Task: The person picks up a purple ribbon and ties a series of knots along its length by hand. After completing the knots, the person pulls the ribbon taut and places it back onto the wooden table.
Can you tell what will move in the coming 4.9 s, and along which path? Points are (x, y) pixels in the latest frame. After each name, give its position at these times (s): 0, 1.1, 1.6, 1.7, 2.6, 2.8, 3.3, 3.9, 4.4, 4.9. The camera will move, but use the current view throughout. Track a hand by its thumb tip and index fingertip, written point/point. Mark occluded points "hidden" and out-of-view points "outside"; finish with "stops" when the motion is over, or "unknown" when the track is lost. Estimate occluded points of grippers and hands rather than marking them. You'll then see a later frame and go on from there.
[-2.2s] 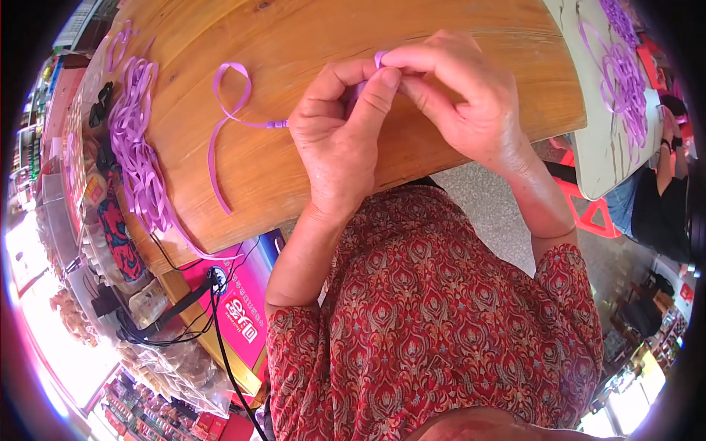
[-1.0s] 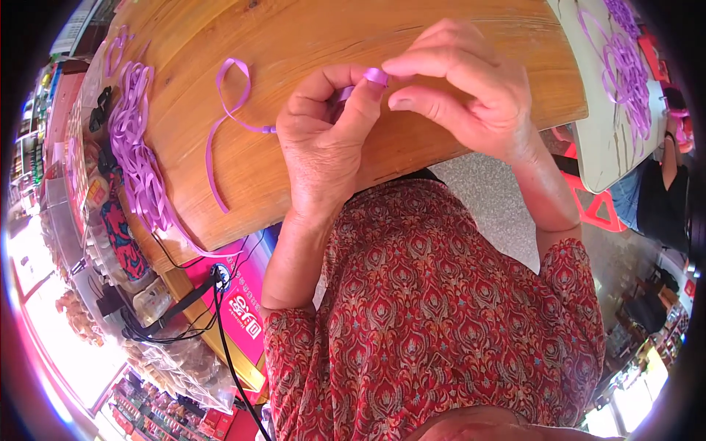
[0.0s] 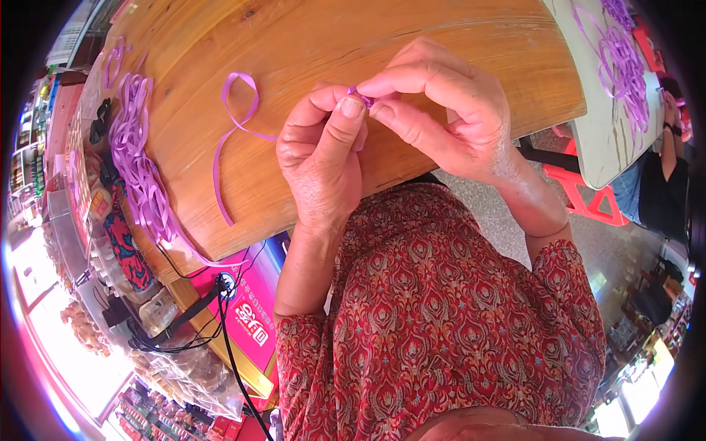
purple ribbon with clasp: (270, 138) (286, 138) (277, 141) (278, 139) (264, 148) (260, 150) (325, 159) (276, 138) (236, 159) (241, 170)
left hand: (349, 102)/(355, 96) (389, 124)/(388, 105) (386, 133)/(386, 132) (379, 133)/(381, 130) (335, 153)/(342, 152) (317, 153)/(329, 150) (185, 254)/(233, 219) (103, 201)/(113, 179) (388, 101)/(375, 60) (348, 101)/(343, 81)
right hand: (387, 100)/(372, 89) (428, 138)/(406, 103) (450, 132)/(445, 89) (450, 135)/(442, 78) (464, 99)/(466, 84) (430, 117)/(426, 105) (321, 198)/(293, 171) (487, 72)/(467, 62) (425, 104)/(411, 90) (441, 92)/(430, 77)

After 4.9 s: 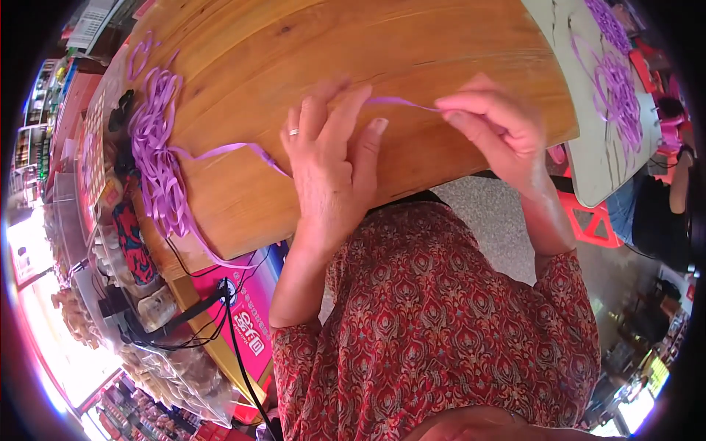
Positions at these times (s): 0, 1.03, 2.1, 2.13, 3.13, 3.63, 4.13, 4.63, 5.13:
purple ribbon with clasp: (276, 168) (295, 184) (309, 198) (309, 198) (310, 196) (308, 198) (303, 196) (306, 198) (309, 195)
left hand: (378, 118)/(375, 99) (416, 143)/(419, 131) (419, 145)/(419, 130) (420, 146)/(421, 130) (415, 147)/(418, 140) (406, 145)/(407, 139) (412, 152)/(412, 144) (401, 145)/(401, 142) (402, 152)/(398, 145)
right hand: (456, 116)/(448, 102) (452, 139)/(443, 100) (438, 146)/(424, 122) (438, 144)/(425, 120) (435, 143)/(421, 120) (437, 157)/(423, 133) (443, 167)/(426, 141) (421, 160)/(423, 139) (417, 143)/(418, 144)

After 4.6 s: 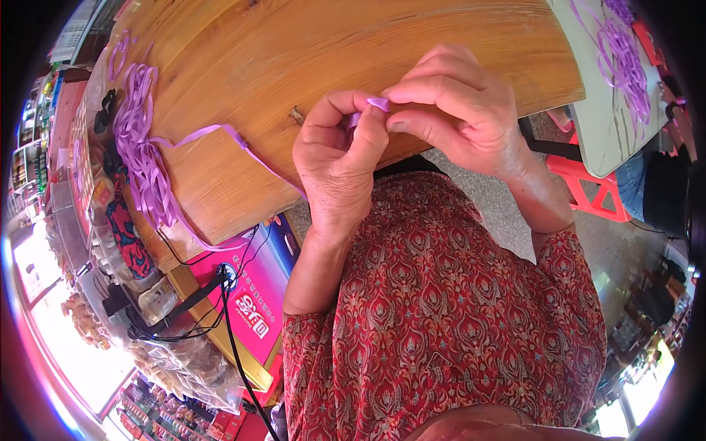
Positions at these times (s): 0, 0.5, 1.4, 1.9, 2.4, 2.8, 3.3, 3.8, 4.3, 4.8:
purple ribbon with clasp: (274, 173) (276, 169) (273, 160) (275, 160) (279, 164) (280, 166) (279, 164) (276, 163) (270, 150) (267, 179)
left hand: (377, 105)/(376, 102) (377, 112)/(372, 105) (361, 101)/(362, 91) (364, 106)/(365, 98) (385, 112)/(383, 102) (394, 113)/(388, 94) (384, 114)/(380, 97) (393, 120)/(391, 114) (382, 116)/(378, 110) (412, 132)/(411, 118)
right hand: (401, 121)/(400, 95) (394, 101)/(395, 102) (397, 93)/(389, 72) (389, 107)/(382, 85) (408, 102)/(404, 97) (414, 98)/(412, 87) (417, 105)/(404, 60) (434, 127)/(430, 101) (438, 118)/(429, 61) (464, 120)/(462, 99)

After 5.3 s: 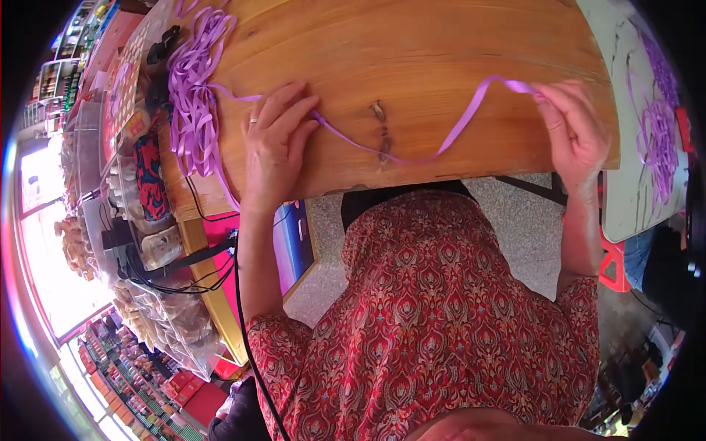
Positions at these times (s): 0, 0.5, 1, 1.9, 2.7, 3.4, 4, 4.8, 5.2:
purple ribbon with clasp: (381, 153) (390, 157) (372, 170) (382, 93) (415, 134) (380, 144) (411, 143) (423, 140) (421, 144)
left hand: (310, 122)/(311, 102) (376, 158)/(385, 146) (381, 179)/(384, 167) (171, 178)/(179, 175) (270, 122)/(287, 103) (332, 140)/(355, 135) (380, 130)/(380, 113) (415, 150)/(408, 134) (415, 154)/(411, 136)
right hand: (548, 97)/(544, 81) (410, 168)/(385, 127) (418, 177)/(394, 153) (640, 112)/(635, 96) (569, 93)/(560, 46) (409, 149)/(402, 116) (415, 156)/(415, 128) (438, 150)/(434, 124) (435, 156)/(437, 138)

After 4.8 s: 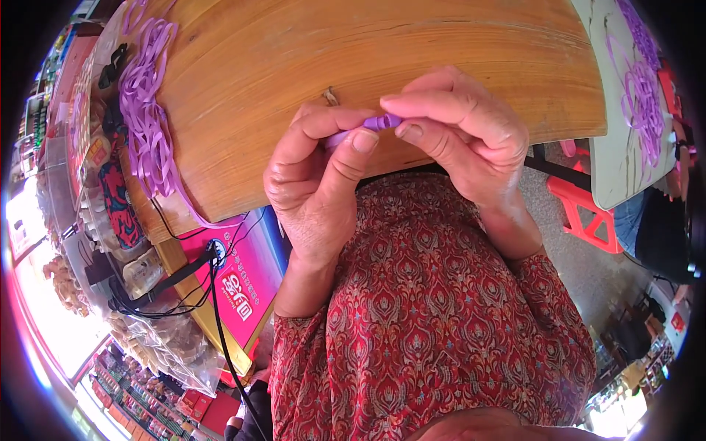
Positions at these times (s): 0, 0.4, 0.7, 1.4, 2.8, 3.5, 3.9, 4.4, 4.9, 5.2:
purple ribbon with clasp: (382, 122) (381, 128) (388, 140) (393, 114) (411, 110) (412, 107) (418, 103) stops
left hand: (373, 136)/(363, 118) (375, 140)/(367, 120) (381, 149)/(376, 132) (393, 169)/(387, 155) (406, 190)/(402, 164) (406, 185)/(425, 176) (427, 175)/(420, 156) (424, 156)/(421, 132) (417, 172)/(414, 149) (408, 177)/(412, 155)
right hand: (401, 132)/(391, 103) (399, 140)/(397, 119) (394, 152)/(398, 130) (407, 174)/(412, 145) (436, 191)/(435, 158) (459, 197)/(455, 170) (452, 180)/(452, 151) (448, 153)/(438, 117) (436, 171)/(432, 136) (450, 182)/(437, 145)

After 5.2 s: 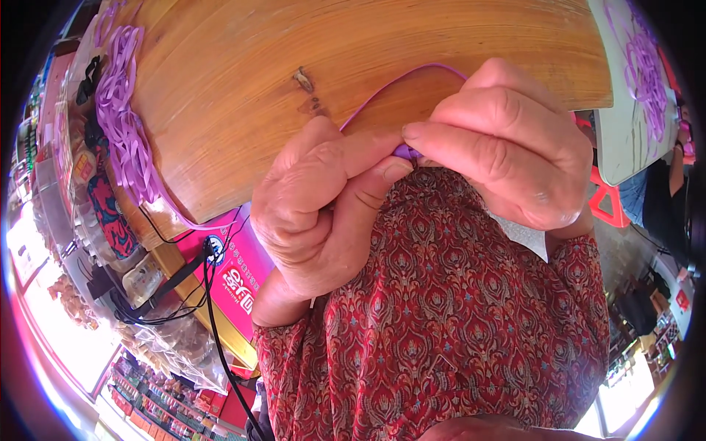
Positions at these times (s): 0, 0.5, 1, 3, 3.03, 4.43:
purple ribbon with clasp: (399, 77) (400, 70) (407, 69) (652, 68) (647, 62) hidden
left hand: (392, 162)/(393, 137) (395, 136)/(394, 119) (401, 127)/(403, 116) (284, 73)/(277, 59) (277, 73)/(271, 60) unknown
right hand: (442, 165)/(421, 123) (427, 142)/(415, 89) (425, 136)/(422, 92) unknown

